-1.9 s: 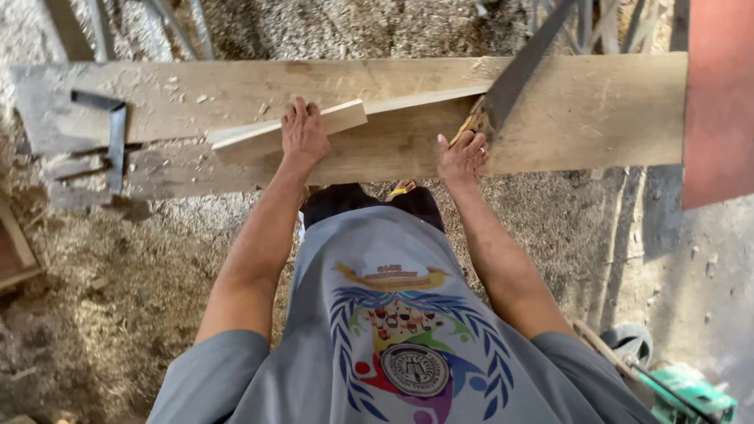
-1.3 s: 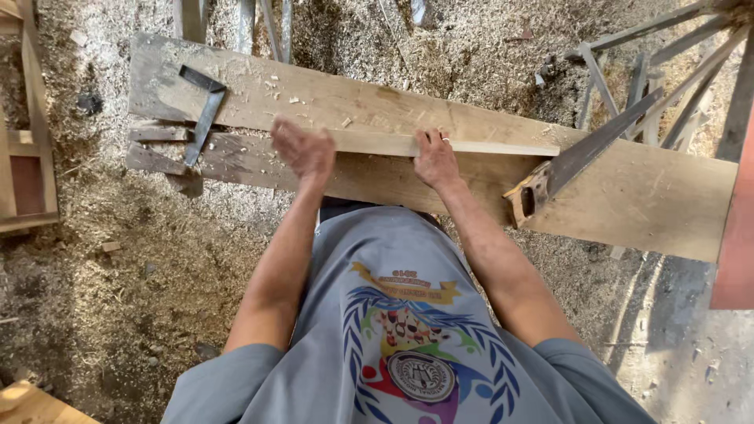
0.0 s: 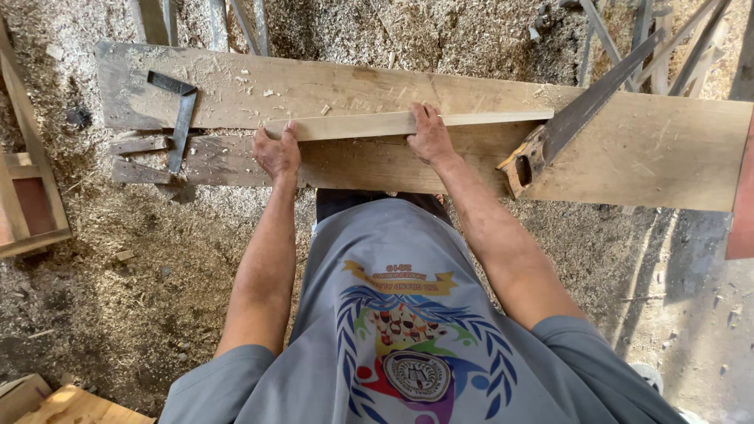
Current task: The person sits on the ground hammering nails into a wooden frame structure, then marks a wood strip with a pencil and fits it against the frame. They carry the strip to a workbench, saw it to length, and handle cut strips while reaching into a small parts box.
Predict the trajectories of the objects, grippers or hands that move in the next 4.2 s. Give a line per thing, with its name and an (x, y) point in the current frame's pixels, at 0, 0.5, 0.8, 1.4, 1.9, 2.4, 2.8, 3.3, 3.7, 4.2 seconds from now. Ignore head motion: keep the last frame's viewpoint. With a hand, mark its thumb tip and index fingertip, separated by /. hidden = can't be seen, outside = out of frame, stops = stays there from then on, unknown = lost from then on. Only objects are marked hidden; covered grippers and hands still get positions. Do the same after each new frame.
hand saw with wooden handle: (570, 121) (570, 121) (558, 117) (433, 132) (419, 132) (413, 146) (416, 173) (409, 132) (411, 133) (413, 141)
short pale wood strip: (344, 126) (332, 127) (313, 127) (315, 124) (321, 119) (317, 112) (317, 110) (311, 117) (311, 152) (314, 153)
left hand: (294, 117)/(272, 129) (394, 141)/(377, 91) (394, 136)/(383, 94) (388, 135)/(382, 102) (392, 130)/(387, 95) (388, 121)/(387, 84) (391, 118)/(388, 77) (377, 127)/(383, 93) (390, 139)/(388, 112) (401, 102)/(397, 101)
right hand: (406, 135)/(408, 94) (473, 132)/(515, 128) (490, 152)/(523, 152) (437, 191)/(440, 196) (425, 197)/(433, 180) (419, 204)/(426, 186) (424, 242)/(426, 224) (409, 176)/(420, 158) (410, 181)/(421, 163) (413, 196)/(425, 178)

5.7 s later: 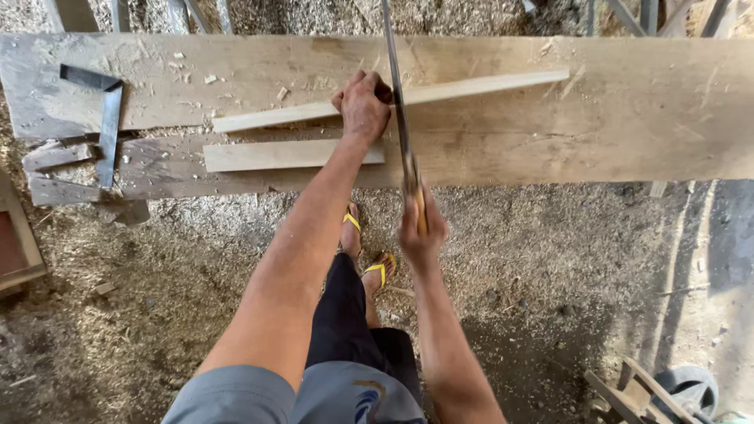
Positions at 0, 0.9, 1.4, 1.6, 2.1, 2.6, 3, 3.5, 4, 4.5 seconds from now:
hand saw with wooden handle: (402, 124) (407, 178) (408, 177) (398, 103) (398, 105) (398, 112) (401, 135) (396, 123) (396, 126) (396, 131)
left hand: (390, 95)/(388, 92) (390, 94)/(387, 91) (389, 97)/(385, 90) (385, 91)/(384, 85) (387, 89)/(385, 77) (386, 87)/(382, 80) (385, 84)/(382, 66) (381, 88)/(381, 79) (380, 82)/(381, 71) (373, 82)/(378, 63)
right hand: (413, 201)/(416, 185) (419, 274)/(428, 252) (421, 278)/(429, 256) (406, 168)/(417, 151) (408, 173)/(419, 154) (408, 178)/(418, 157) (413, 209)/(419, 189) (407, 194)/(417, 177) stops

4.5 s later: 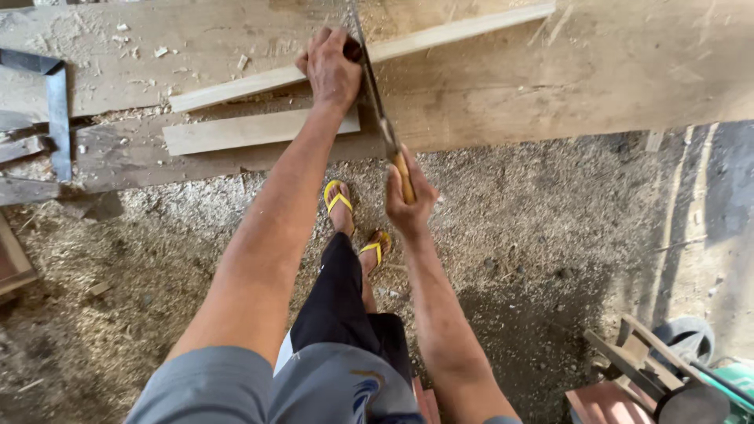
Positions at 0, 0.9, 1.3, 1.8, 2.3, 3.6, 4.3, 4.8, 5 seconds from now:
hand saw with wooden handle: (377, 100) (387, 138) (395, 159) (399, 94) (366, 17) outside outside hidden hidden
short pale wood strip: (260, 130) (260, 130) (260, 130) (260, 130) (260, 130) (136, 211) outside outside outside
long pale wood strip: (364, 57) (365, 55) (371, 69) (463, 38) (463, 38) (463, 38) hidden hidden hidden
short pale wood strip: hidden hidden hidden (271, 80) (299, 120) (209, 123) (108, 152) (18, 89) (31, 47)
left hand: (350, 51)/(353, 30) (354, 57)/(357, 38) (352, 52)/(355, 28) (356, 65)/(347, 32) (348, 119)/(342, 101) (178, 94)/(171, 132) (59, 139)/(82, 150) outside/(1, 77) outside/(19, 37)
right hand: (397, 172)/(406, 151) (406, 229)/(412, 207) (412, 256)/(422, 234) (399, 180)/(419, 156) (396, 131)/(400, 101) (256, 156)/(251, 140) (127, 176)/(132, 156) (33, 118)/(51, 106) (32, 73)/(51, 63)

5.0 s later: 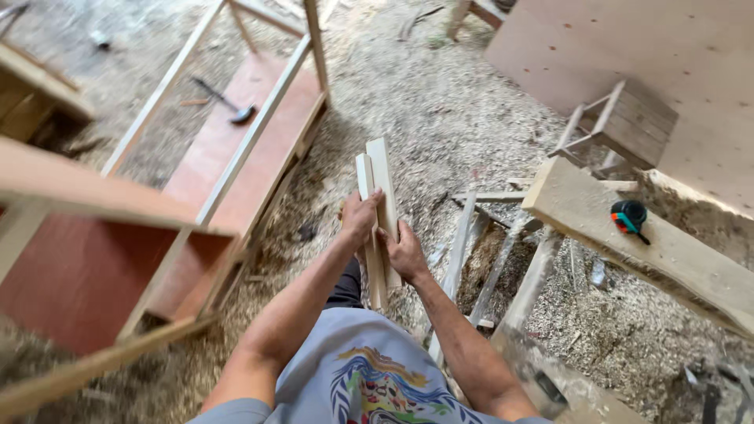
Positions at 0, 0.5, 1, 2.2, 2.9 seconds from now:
short pale wood strip: (371, 233) (403, 89) outside outside outside
short pale wood strip: (385, 210) (415, 119) (399, 32) (453, 58) (451, 27)
left hand: (381, 184)/(376, 191) (411, 101)/(401, 109) (385, 13)/(375, 28) (456, 41)/(447, 54) (455, 9)/(451, 19)
right hand: (381, 230)/(386, 223) (413, 142)/(412, 139) (399, 58)/(406, 47) (509, 22)/(483, 44) (482, 50)/(472, 58)

